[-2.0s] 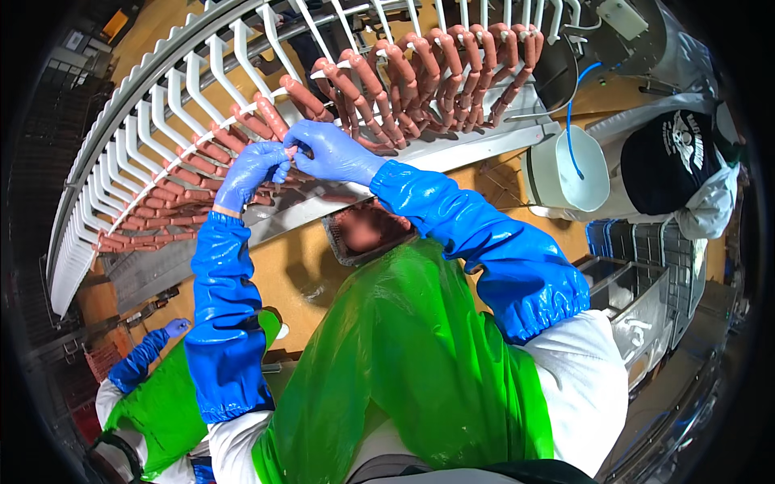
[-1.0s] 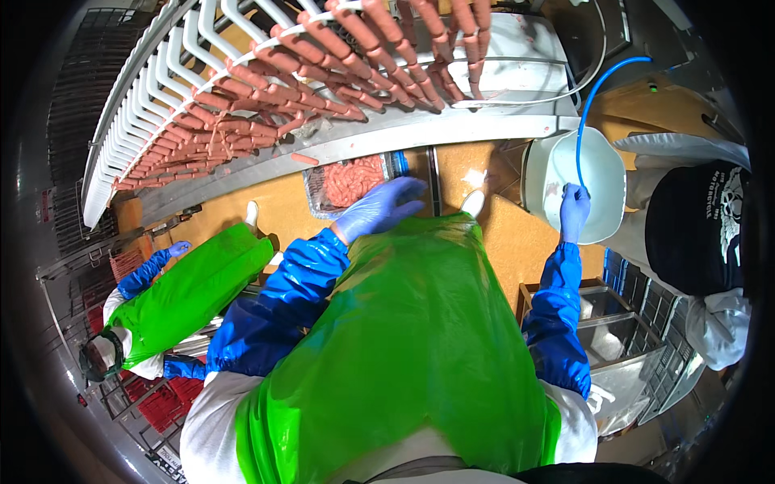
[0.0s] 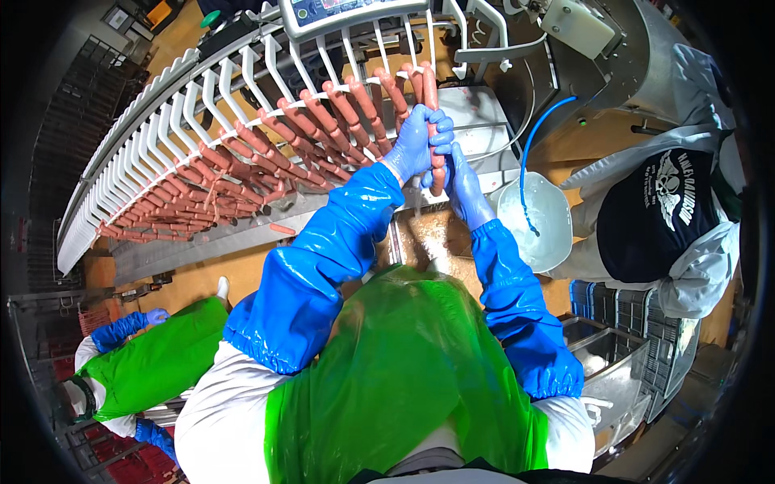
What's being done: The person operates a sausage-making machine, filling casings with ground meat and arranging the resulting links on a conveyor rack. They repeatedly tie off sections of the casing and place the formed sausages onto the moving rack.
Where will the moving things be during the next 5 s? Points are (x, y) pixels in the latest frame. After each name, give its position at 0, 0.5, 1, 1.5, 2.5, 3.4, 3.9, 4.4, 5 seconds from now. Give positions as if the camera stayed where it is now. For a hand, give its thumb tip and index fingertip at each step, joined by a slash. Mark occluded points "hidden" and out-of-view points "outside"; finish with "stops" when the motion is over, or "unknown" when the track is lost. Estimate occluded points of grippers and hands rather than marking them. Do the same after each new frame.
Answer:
string of linked sausages: (432, 109) (439, 104) (444, 108) (451, 146) (448, 162) (452, 148) (457, 141) (446, 131) (452, 124)
left hand: (436, 111)/(434, 119) (443, 115)/(451, 117) (446, 111)/(451, 114) (444, 156)/(462, 163) (448, 169)/(459, 176) (460, 157)/(464, 160) (464, 156)/(467, 158) (460, 151)/(462, 156) (419, 95)/(419, 103)
right hand: (456, 143)/(433, 156) (447, 152)/(454, 150) (448, 168)/(458, 160) (450, 208)/(453, 201) (464, 230)/(444, 235) (474, 234)/(478, 227) (474, 234)/(483, 231) (468, 225)/(470, 228) (474, 205)/(473, 217)

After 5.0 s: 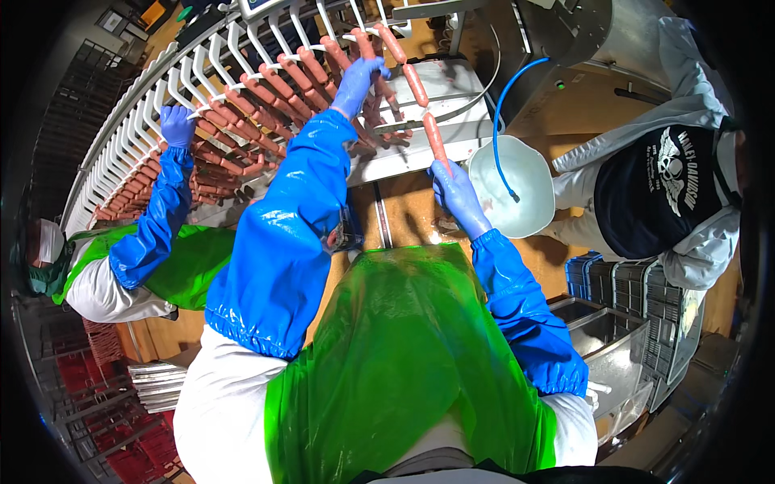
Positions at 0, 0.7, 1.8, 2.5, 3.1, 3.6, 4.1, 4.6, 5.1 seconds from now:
string of linked sausages: (415, 87) (403, 97) (412, 128) (383, 108) (387, 93) (436, 80) (397, 105) (403, 127) (337, 97)
left hand: (378, 61)/(380, 69) (398, 161)/(404, 167) (405, 150)/(412, 165) (389, 159)/(384, 146) (361, 182)/(360, 195) (261, 223)/(262, 231) (368, 166)/(375, 179) (402, 172)/(411, 166) (358, 108)/(359, 112)
right hand: (434, 164)/(434, 178) (424, 165)/(415, 166) (409, 150)/(407, 134) (388, 148)/(389, 150) (372, 129)/(398, 126) (433, 116)/(438, 121) (410, 176)/(420, 173) (427, 160)/(419, 164) outside

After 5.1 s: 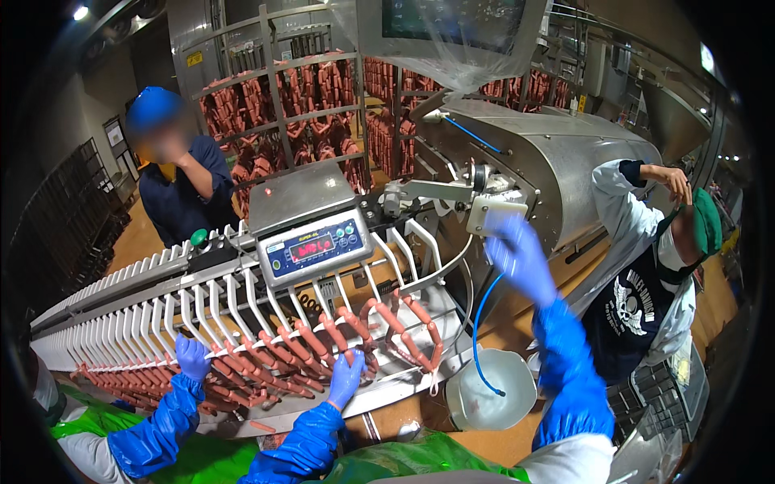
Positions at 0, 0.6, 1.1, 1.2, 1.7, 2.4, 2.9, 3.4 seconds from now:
string of linked sausages: (339, 345) (322, 347) (325, 348) (326, 350) (330, 361) (336, 370) (331, 375) (327, 368)
knife: hidden hidden hidden hidden hidden (254, 256) (256, 265) (303, 351)
left hand: (360, 356)/(360, 358) (341, 372)/(342, 378) (344, 373)/(345, 380) (343, 375)/(345, 381) (336, 388)/(341, 396) (342, 403)/(346, 401) (338, 405)/(343, 405) (327, 408)/(337, 408)
right hand: (487, 247)/(487, 225) (485, 19)/outside (491, 21)/(495, 0) (491, 24)/(493, 3) (356, 227)/(358, 211) (256, 262)/(243, 246) (242, 250)/(247, 243) (335, 367)/(337, 365)

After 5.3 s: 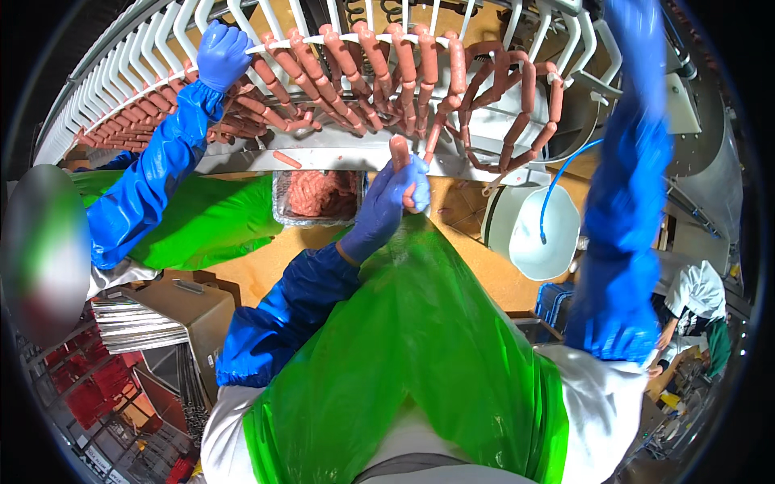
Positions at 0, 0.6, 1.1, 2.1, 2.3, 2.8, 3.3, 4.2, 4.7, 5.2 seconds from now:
string of linked sausages: (451, 91) (444, 79) (444, 67) (461, 67) (458, 69) (446, 65) (455, 64) (399, 61) (392, 84) (392, 84)
left hand: (410, 166)/(421, 172) (442, 93)/(443, 89) (419, 124)/(418, 137) (454, 95)/(458, 96) (445, 102)/(460, 98) (438, 111)/(441, 97) (434, 93)/(437, 100) (386, 55)/(392, 59) (418, 174)/(417, 176) (510, 197)/(508, 203)

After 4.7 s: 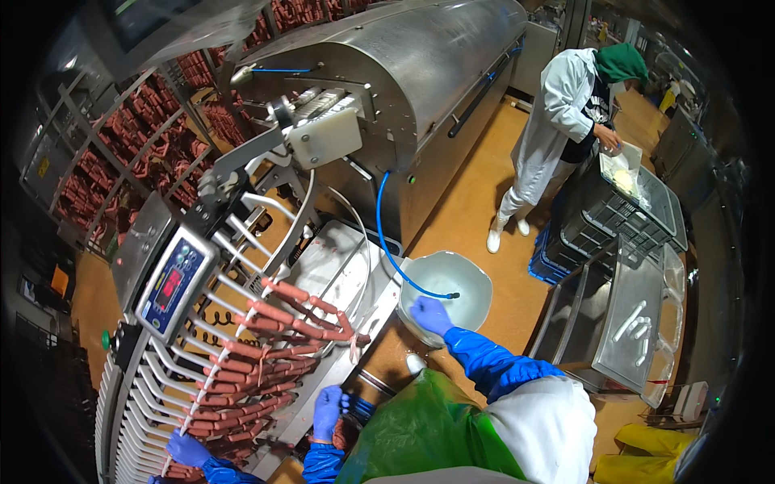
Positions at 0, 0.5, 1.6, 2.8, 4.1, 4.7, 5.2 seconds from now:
string of linked sausages: hidden hidden hidden hidden hidden (303, 234) (322, 231)
left hand: (336, 389)/(339, 389) (391, 329)/(395, 332) (312, 444)/(310, 449) (352, 454)/(344, 453) (387, 338)/(402, 332) (343, 256)/(305, 255) (343, 234)/(336, 235)
right hand: (413, 308)/(416, 310) (394, 281)/(390, 284) (421, 209)/(421, 204) (434, 357)/(432, 358) (404, 332)/(396, 327) (444, 331)/(444, 332) (444, 339)/(444, 342)

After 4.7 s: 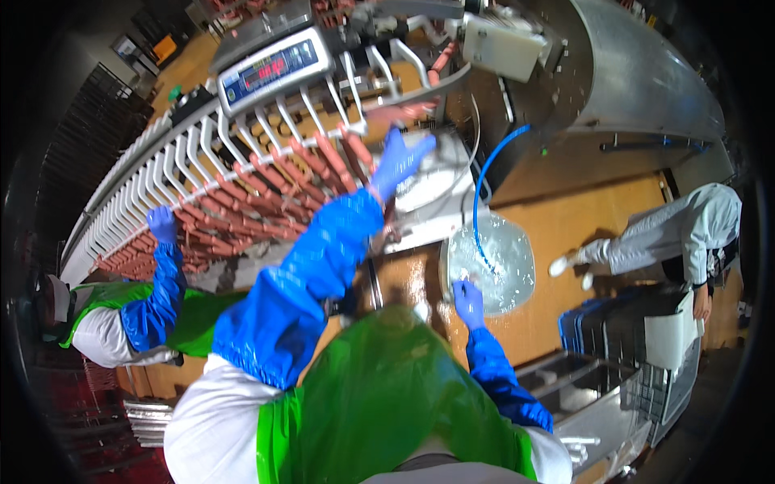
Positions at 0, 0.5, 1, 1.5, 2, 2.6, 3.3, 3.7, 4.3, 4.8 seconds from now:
string of linked sausages: (418, 103) (435, 114) (361, 159) (313, 186) (371, 197) (394, 206) (323, 177) (323, 186) (310, 191) (293, 208)
left hand: (437, 144)/(407, 123) (451, 131)/(445, 130) (373, 155)/(377, 163) (281, 142)/(297, 135) (356, 155)/(358, 165) (372, 144)/(371, 135) (340, 203)/(343, 204) (297, 214)/(297, 210) (311, 218)/(319, 214) (297, 245)/(294, 253)
right hand: (461, 285)/(460, 287) (454, 291)/(452, 294) (412, 231)/(421, 215) (338, 223)/(332, 230) (390, 224)/(387, 232) (417, 221)/(414, 221) (327, 195)/(329, 199) (310, 194)/(324, 205) (293, 211)/(315, 216) (304, 208)/(316, 202)

